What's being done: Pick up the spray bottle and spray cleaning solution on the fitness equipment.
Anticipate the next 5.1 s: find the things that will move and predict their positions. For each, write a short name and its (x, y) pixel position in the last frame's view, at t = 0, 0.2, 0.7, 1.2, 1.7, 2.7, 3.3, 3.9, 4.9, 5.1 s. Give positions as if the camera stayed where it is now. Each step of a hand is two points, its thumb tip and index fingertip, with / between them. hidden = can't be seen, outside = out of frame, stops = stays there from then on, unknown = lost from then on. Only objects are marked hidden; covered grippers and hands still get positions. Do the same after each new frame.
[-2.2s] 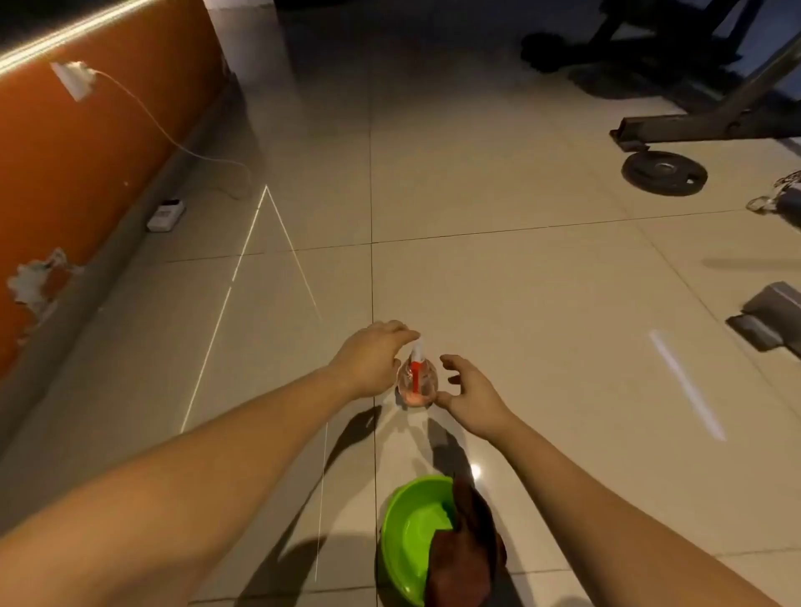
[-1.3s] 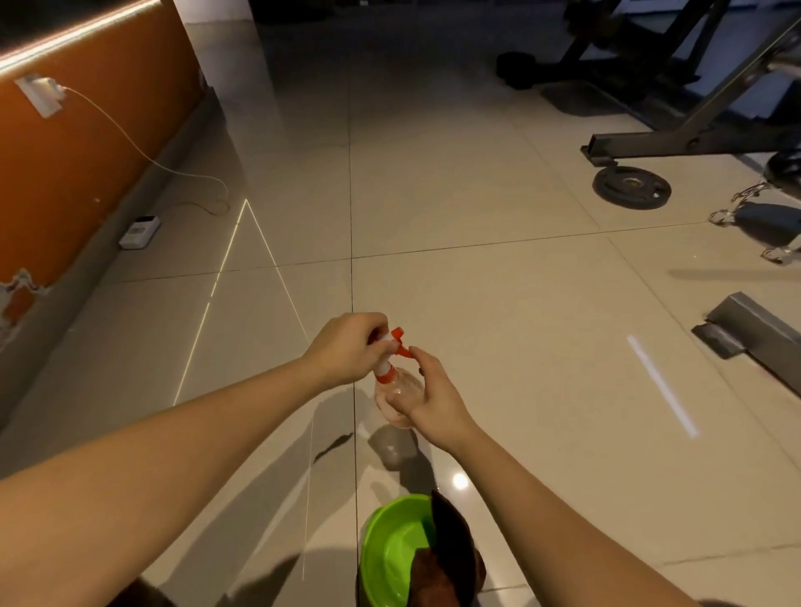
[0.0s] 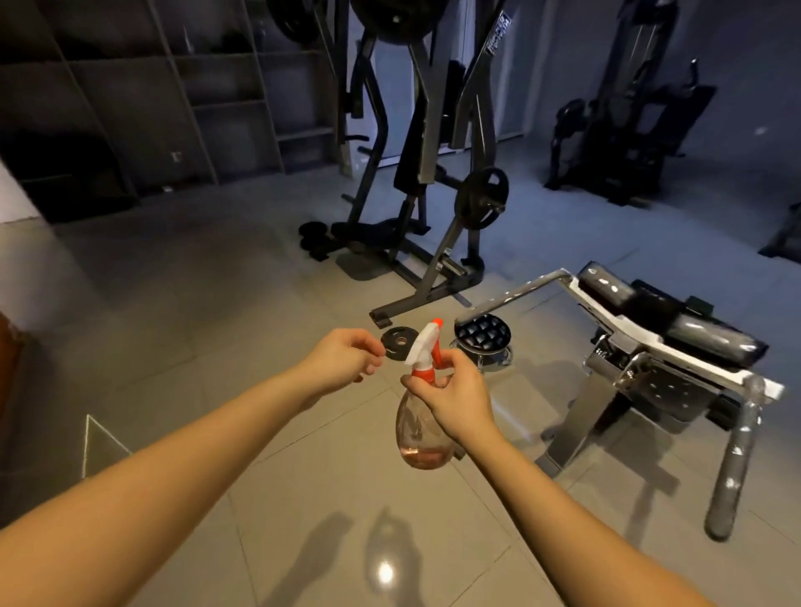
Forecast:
clear spray bottle with red and white trigger: (424, 411) (455, 375) (437, 340) (406, 311) (434, 285) (413, 266) (399, 280) (447, 274) (545, 276) (552, 278)
left hand: (369, 361)/(386, 356) (438, 387)/(432, 357) (446, 359)/(443, 341) (404, 324)/(411, 316) (433, 295)/(444, 287) (399, 264)/(420, 277) (383, 278)/(409, 287) (430, 275)/(454, 280) (533, 281)/(549, 282) (538, 281)/(557, 282)
right hand: (400, 374)/(428, 352) (437, 340)/(459, 329) (434, 311)/(450, 315) (418, 293)/(424, 298) (447, 268)/(456, 277) (431, 255)/(433, 263) (416, 269)/(422, 278) (462, 256)/(471, 263) (565, 253)/(566, 263) (573, 255)/(579, 266)

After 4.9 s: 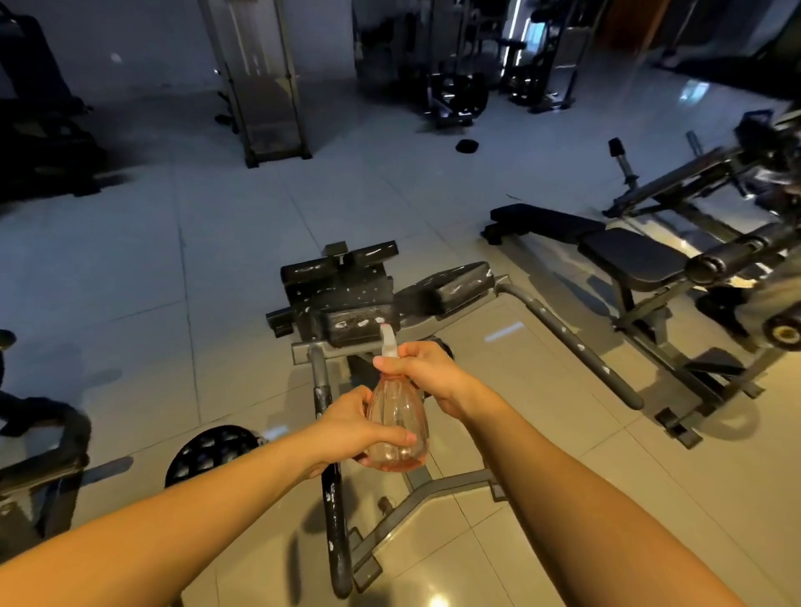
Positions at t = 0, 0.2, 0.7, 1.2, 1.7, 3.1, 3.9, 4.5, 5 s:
clear spray bottle with red and white trigger: (396, 411) (401, 402) (464, 368) (525, 350) (573, 395) (791, 493) (712, 381) (648, 292) (591, 260)
left hand: (413, 441)/(391, 406) (416, 432)/(398, 395) (479, 390)/(460, 363) (554, 370)/(520, 347) (607, 421)/(567, 391) outside/(757, 480) (754, 390)/(686, 381) (676, 291)/(632, 293) (617, 251)/(579, 264)
right hand: (375, 361)/(381, 367) (383, 353)/(391, 353) (447, 321)/(455, 329) (503, 311)/(501, 311) (556, 351)/(555, 350) (761, 470)/(735, 456) (688, 367)/(668, 359) (632, 279)/(613, 280) (571, 253)/(559, 257)

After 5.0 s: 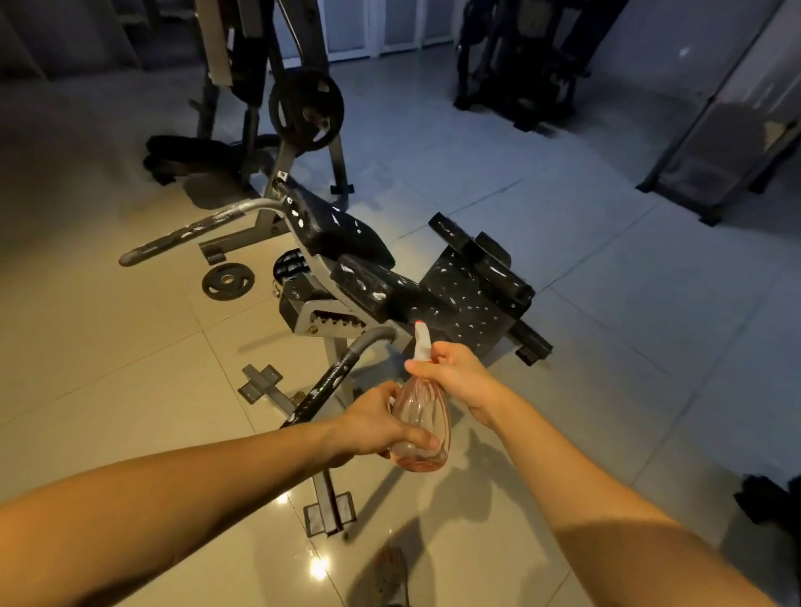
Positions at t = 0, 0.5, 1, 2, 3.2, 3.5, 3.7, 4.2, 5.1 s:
clear spray bottle with red and white trigger: (421, 411) (475, 377) (517, 318) (521, 273) (503, 290) (540, 321) (551, 336) (540, 364) (503, 360)
left hand: (436, 443)/(418, 399) (497, 392)/(465, 371) (549, 325)/(500, 317) (549, 267)/(508, 276) (524, 295)/(497, 289) (551, 335)/(539, 319) (564, 350)/(550, 329) (547, 381)/(541, 359) (506, 377)/(504, 351)
right hand: (407, 364)/(411, 359) (454, 337)/(456, 339) (486, 296)/(483, 299) (493, 260)/(487, 266) (486, 274)/(484, 274) (528, 304)/(528, 299) (539, 318)/(537, 314) (529, 343)/(531, 337) (496, 349)/(500, 338)

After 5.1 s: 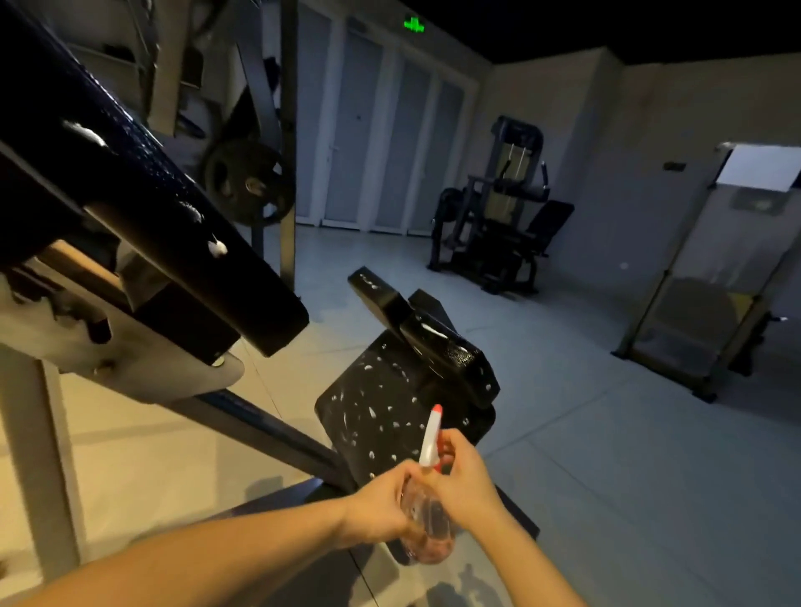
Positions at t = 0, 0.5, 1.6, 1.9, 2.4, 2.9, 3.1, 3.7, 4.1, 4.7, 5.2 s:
clear spray bottle with red and white trigger: (427, 501) (400, 485) (398, 553) (384, 564) (365, 577) (353, 544) (356, 512) (350, 473) (344, 491) (350, 474) (372, 441)
left hand: (430, 548)/(434, 482) (395, 525)/(408, 466) (389, 590)/(413, 531) (385, 598)/(398, 553) (370, 601)/(378, 568) (357, 565)/(361, 535) (364, 534)/(363, 503) (355, 488)/(348, 460) (354, 501)/(343, 482) (357, 491)/(350, 461) (377, 459)/(372, 425)
right hand: (414, 469)/(425, 443) (386, 453)/(402, 432) (391, 500)/(408, 490) (381, 504)/(394, 499) (359, 514)/(368, 519) (350, 487)/(358, 493) (350, 461)/(355, 467) (341, 423)/(344, 429) (327, 444)/(334, 452) (342, 426)/(344, 433) (361, 395)/(365, 396)

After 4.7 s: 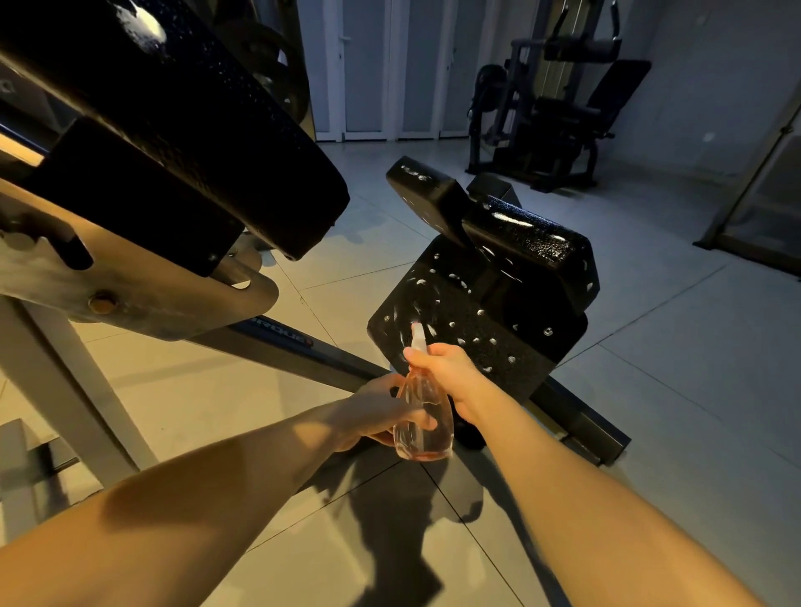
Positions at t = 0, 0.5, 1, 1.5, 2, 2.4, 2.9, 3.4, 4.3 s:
clear spray bottle with red and white trigger: (422, 403) (446, 366) (450, 334) (464, 384) (497, 456) (519, 481) (626, 344) hidden outside
left hand: (434, 422)/(419, 387) (456, 386)/(442, 346) (460, 356)/(446, 311) (477, 407)/(462, 361) (508, 481)/(507, 436) (527, 509)/(527, 462) (681, 402)/(607, 324) unknown
right hand: (406, 350)/(408, 358) (425, 312)/(429, 312) (427, 279)/(431, 275) (441, 321)/(445, 326) (490, 387)/(496, 399) (513, 410)/(519, 418) (587, 260)/(584, 261) unknown

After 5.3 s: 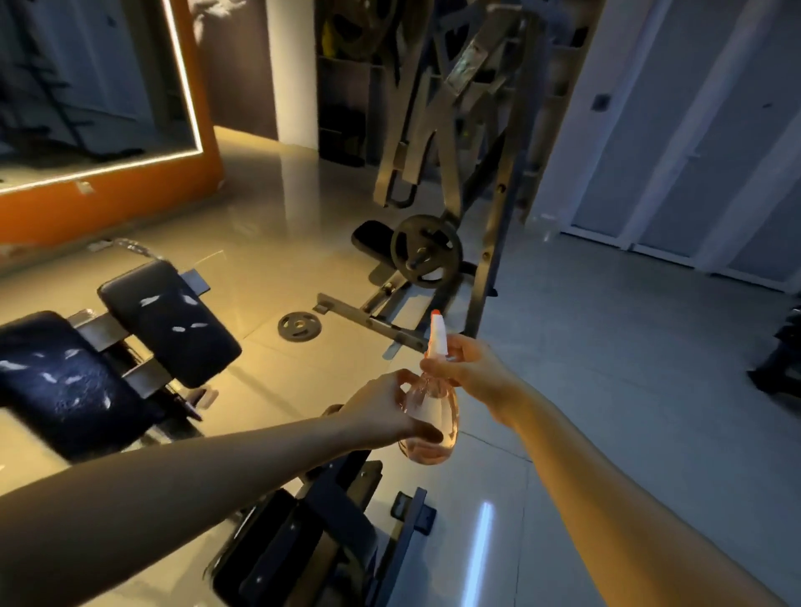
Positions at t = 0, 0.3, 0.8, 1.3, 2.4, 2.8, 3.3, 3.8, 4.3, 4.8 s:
clear spray bottle with red and white trigger: (431, 403) (431, 371) (399, 359) (469, 365) (431, 409) (428, 401) (375, 348) (322, 335) (282, 314) (283, 296)
left hand: (441, 434)/(420, 378) (448, 392)/(414, 360) (425, 363)/(379, 360) (485, 362)/(445, 375) (436, 402)/(416, 417) (436, 394)/(412, 413) (385, 349)/(359, 360) (331, 334)/(306, 341) (294, 315)/(264, 319) (297, 299)/(265, 303)
right hand: (421, 361)/(431, 346) (419, 341)/(418, 327) (382, 339)/(365, 331) (460, 360)/(448, 352) (424, 413)/(415, 415) (418, 405)/(413, 406) (368, 343)/(357, 346) (308, 326)/(298, 328) (262, 302)/(253, 306) (265, 282)/(256, 286)

